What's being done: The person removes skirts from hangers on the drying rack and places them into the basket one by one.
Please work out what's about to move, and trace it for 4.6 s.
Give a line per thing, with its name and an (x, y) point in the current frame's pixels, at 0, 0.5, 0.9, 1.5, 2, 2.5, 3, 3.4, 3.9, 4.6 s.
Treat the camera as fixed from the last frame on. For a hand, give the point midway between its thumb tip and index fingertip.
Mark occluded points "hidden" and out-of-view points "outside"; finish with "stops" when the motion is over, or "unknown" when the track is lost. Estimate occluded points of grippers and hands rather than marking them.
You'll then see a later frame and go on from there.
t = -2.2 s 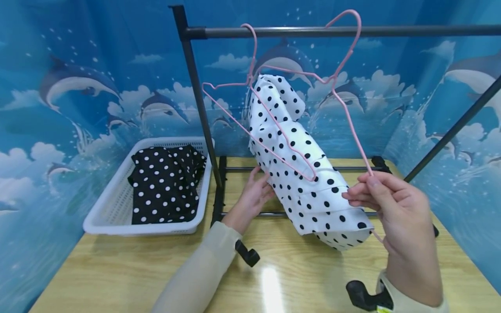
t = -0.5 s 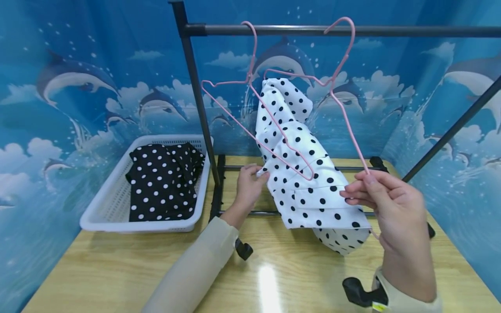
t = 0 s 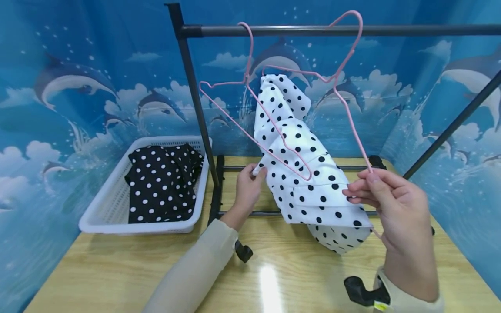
white skirt with black polka dots: (305, 171) (307, 174) (306, 172) (302, 172) (292, 165) (296, 166) (292, 163) (296, 169) (301, 173) (301, 177)
left hand: (266, 168) (268, 170) (268, 168) (261, 164) (250, 156) (254, 158) (247, 156) (256, 161) (258, 168) (258, 169)

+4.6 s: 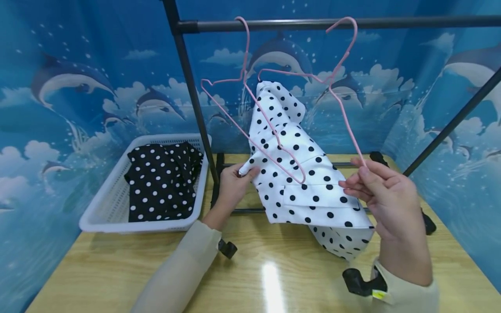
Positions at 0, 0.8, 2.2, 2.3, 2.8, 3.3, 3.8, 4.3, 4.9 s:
white skirt with black polka dots: (301, 174) (296, 174) (290, 170) (291, 170) (298, 178) (299, 183) (296, 184) (290, 180) (288, 182)
pink wire hanger: (335, 126) (339, 129) (344, 130) (346, 130) (347, 135) (345, 137) stops
left hand: (258, 167) (255, 162) (244, 161) (245, 161) (247, 173) (249, 188) (248, 179) (237, 174) (234, 176)
right hand: (355, 164) (355, 165) (373, 165) (374, 164) (374, 165) (368, 163) (362, 165) (369, 168) (372, 170)

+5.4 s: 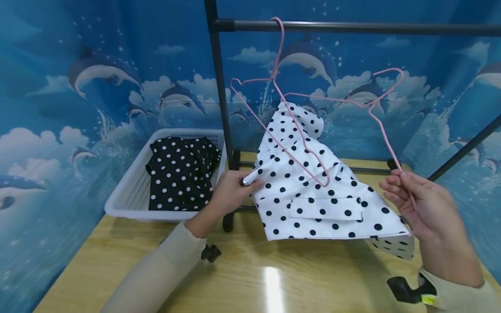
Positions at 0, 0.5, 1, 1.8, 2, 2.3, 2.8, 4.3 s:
white skirt with black polka dots: (313, 186) (318, 185) (317, 185) (303, 182) (304, 183) (309, 184) (315, 188) (299, 181)
left hand: (260, 184) (269, 200) (268, 186) (243, 169) (243, 169) (247, 176) (263, 198) (236, 169)

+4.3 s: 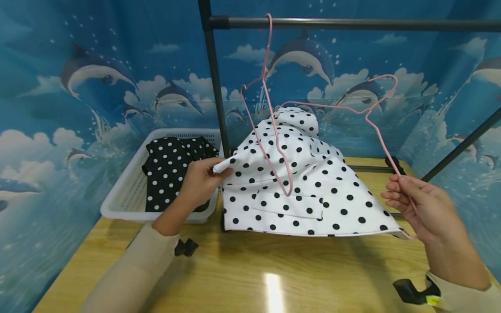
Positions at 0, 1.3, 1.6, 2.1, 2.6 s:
white skirt with black polka dots: (296, 181) (310, 192) (306, 191) (299, 184) (294, 185)
left hand: (232, 169) (264, 206) (256, 197) (229, 169) (213, 149)

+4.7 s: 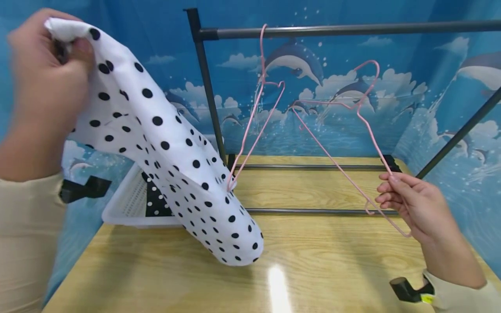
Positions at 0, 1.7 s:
white skirt with black polka dots: (164, 150) (125, 124)
left hand: (83, 27) outside

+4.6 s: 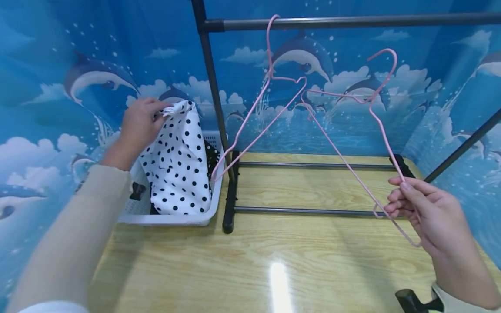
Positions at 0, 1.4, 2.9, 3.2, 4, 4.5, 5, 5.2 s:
white skirt with black polka dots: (179, 161) (190, 176) (187, 163) (187, 167) (194, 176) stops
pink wire hanger: (366, 144) (366, 147) (364, 147) (361, 148) (360, 147) (366, 143) (362, 140) (354, 136)
left hand: (167, 109) (202, 148) (173, 112) (175, 125) (188, 149) (193, 161) (198, 172) (197, 173)
right hand: (395, 182) (394, 185) (392, 186) (388, 186) (387, 185) (392, 189) (390, 189) (379, 183)

